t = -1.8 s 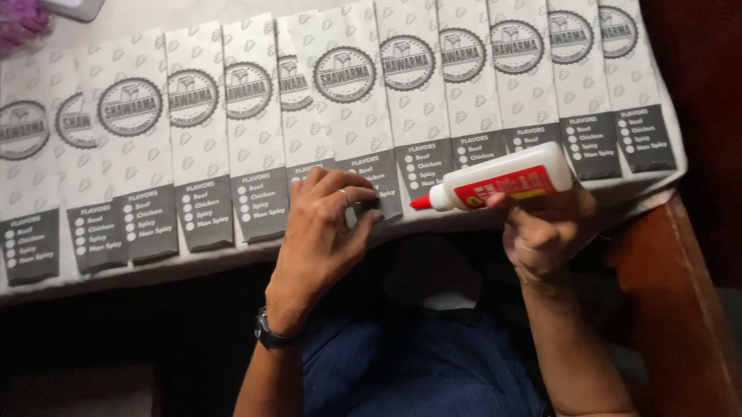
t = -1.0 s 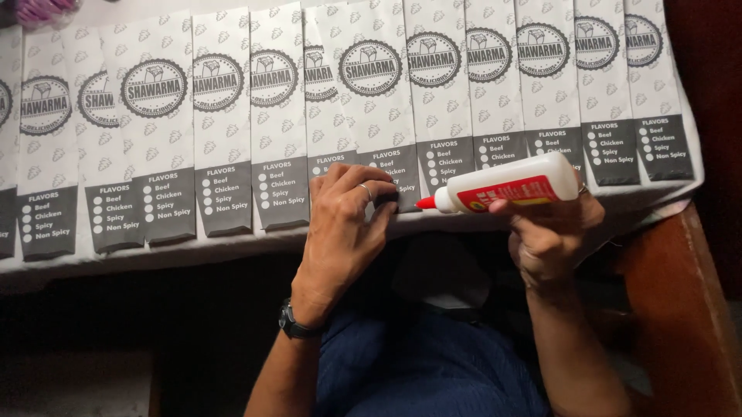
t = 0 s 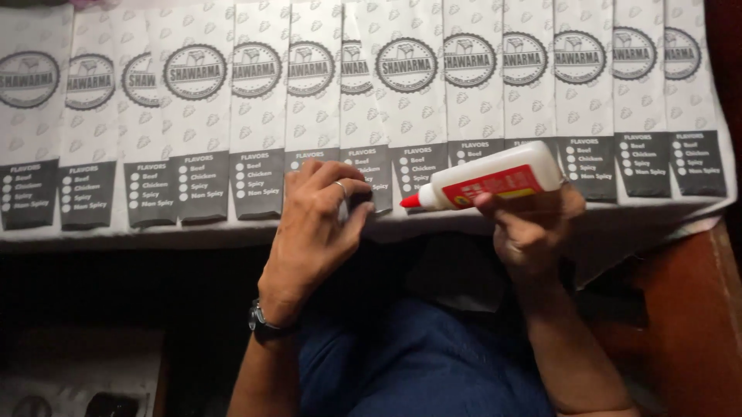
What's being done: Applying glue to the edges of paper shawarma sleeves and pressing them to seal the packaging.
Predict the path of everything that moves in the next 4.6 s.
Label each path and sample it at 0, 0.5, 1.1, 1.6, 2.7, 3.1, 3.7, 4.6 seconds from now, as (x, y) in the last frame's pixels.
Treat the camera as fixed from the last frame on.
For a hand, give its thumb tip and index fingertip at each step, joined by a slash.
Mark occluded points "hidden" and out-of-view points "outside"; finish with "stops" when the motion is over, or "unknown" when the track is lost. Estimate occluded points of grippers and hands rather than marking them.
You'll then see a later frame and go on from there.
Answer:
white glue bottle with red nozzle: (492, 181) (433, 185) (435, 186) (478, 184) (458, 178) (469, 181) (398, 179) (403, 182)
left hand: (371, 206)/(371, 194) (362, 225)/(367, 199) (358, 197)/(366, 198) (340, 196)/(365, 199) (346, 219)/(352, 204) (347, 219)/(352, 207) (297, 213)/(293, 202) (303, 209)/(297, 203)
right hand: (475, 193)/(499, 209) (431, 202)/(446, 196) (418, 204)/(453, 185) (457, 203)/(490, 183) (442, 189)/(465, 189) (460, 194)/(499, 202) (384, 196)/(413, 181) (388, 202)/(425, 173)

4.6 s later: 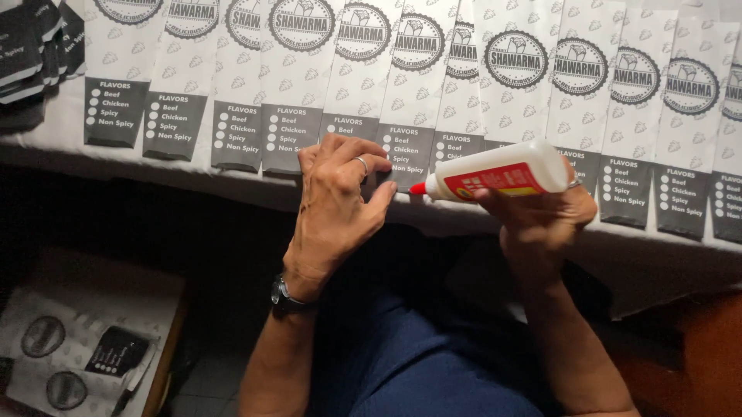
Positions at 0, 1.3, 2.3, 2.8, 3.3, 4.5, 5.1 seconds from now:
white glue bottle with red nozzle: (496, 175) (413, 159) (396, 153) (457, 157) (357, 142) (357, 141) (307, 120)
left hand: (392, 182)/(387, 175) (326, 188)/(338, 163) (314, 165)/(341, 159) (312, 159)/(331, 149) (278, 180)/(284, 156) (255, 160)/(281, 158) (231, 158)/(226, 147)
right hand: (477, 192)/(521, 170) (398, 176)/(428, 179) (379, 171)/(411, 168) (443, 172)/(478, 176) (339, 160)/(369, 150) (341, 158)/(374, 143) (291, 141)/(321, 121)

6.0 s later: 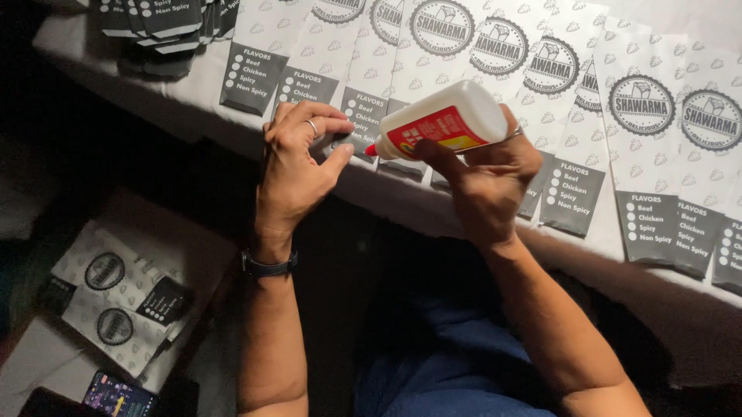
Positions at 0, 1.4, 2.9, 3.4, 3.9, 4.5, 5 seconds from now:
white glue bottle with red nozzle: (441, 124) (437, 132) (358, 85) (349, 88) (354, 88) (343, 74) (292, 41)
left hand: (349, 143)/(350, 131) (318, 137)/(347, 132) (284, 128)/(286, 106) (277, 120)/(287, 107) (255, 106)/(286, 106) (247, 105)/(277, 99) (218, 93)/(233, 86)
right hand: (420, 145)/(449, 126) (419, 151)/(444, 138) (340, 111)/(364, 68) (330, 113)/(351, 81) (341, 112)/(361, 83) (324, 101)/(347, 64) (280, 67)/(301, 33)

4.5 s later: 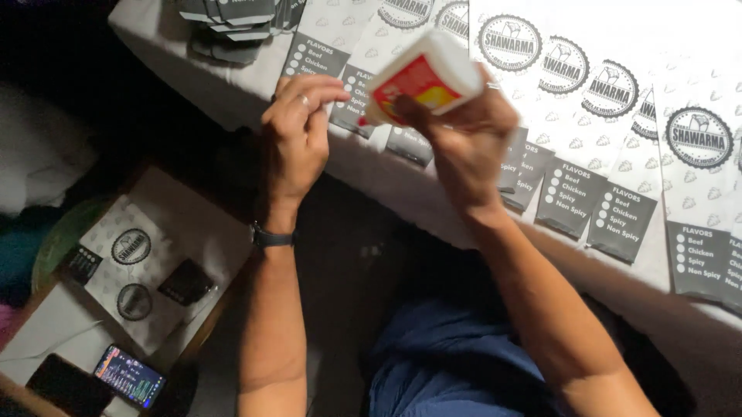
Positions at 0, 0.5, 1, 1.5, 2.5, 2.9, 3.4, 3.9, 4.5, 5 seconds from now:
white glue bottle with red nozzle: (420, 81) (373, 44) (309, 40) (361, 45) (359, 52) (317, 31) outside outside outside outside
left hand: (315, 101)/(345, 99) (284, 86)/(299, 81) (283, 101)/(289, 87) (292, 95)/(295, 82) (272, 87)/(296, 79) (272, 74)/(281, 82) (288, 138)/(282, 111) (581, 148)/(593, 130) (703, 292)/outside (681, 269)/outside
right hand: (398, 105)/(423, 72) (361, 68)/(383, 38) (294, 60)/(319, 26) (350, 69)/(377, 30) (348, 77)/(372, 40) (316, 70)/(332, 32) outside/(730, 19) outside (723, 298)/outside (697, 316)/outside

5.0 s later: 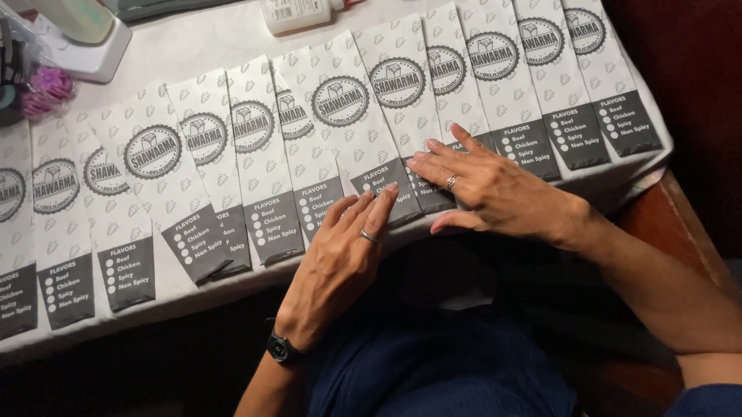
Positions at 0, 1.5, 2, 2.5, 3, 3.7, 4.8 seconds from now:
left hand: (369, 228)/(391, 192) (393, 220)/(407, 185) (426, 295)/(419, 284) (444, 276)/(444, 263) (425, 302)/(444, 287) (481, 274)/(500, 275) (641, 160)/(634, 155)
right hand: (433, 235)/(412, 160) (432, 234)/(410, 156) (432, 258)/(446, 251) (474, 299)/(481, 297) (472, 312)/(472, 291) (692, 152)/(691, 159) (674, 141)/(670, 135)

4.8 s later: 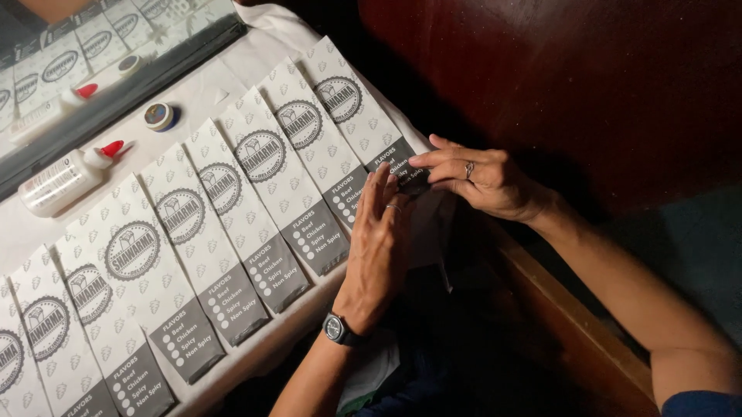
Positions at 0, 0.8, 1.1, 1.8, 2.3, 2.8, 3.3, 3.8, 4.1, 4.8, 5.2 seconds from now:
left hand: (412, 210)/(405, 207) (390, 198)/(383, 188) (411, 194)/(390, 183) (396, 239)/(393, 211) (367, 243)/(362, 234) (368, 230)/(362, 240) (363, 238)/(356, 229) (371, 232)/(354, 219) (361, 241)/(362, 224) (328, 275)/(316, 263) (327, 275)/(322, 260)
right hand: (427, 185)/(422, 180) (407, 175)/(413, 152) (411, 171)/(416, 153) (419, 164)/(397, 161) (386, 226)/(374, 217) (377, 215)/(391, 217) (372, 205)/(371, 199) (377, 192)/(370, 196) (371, 199)/(361, 198) (346, 259)/(335, 252) (343, 261)/(333, 256)

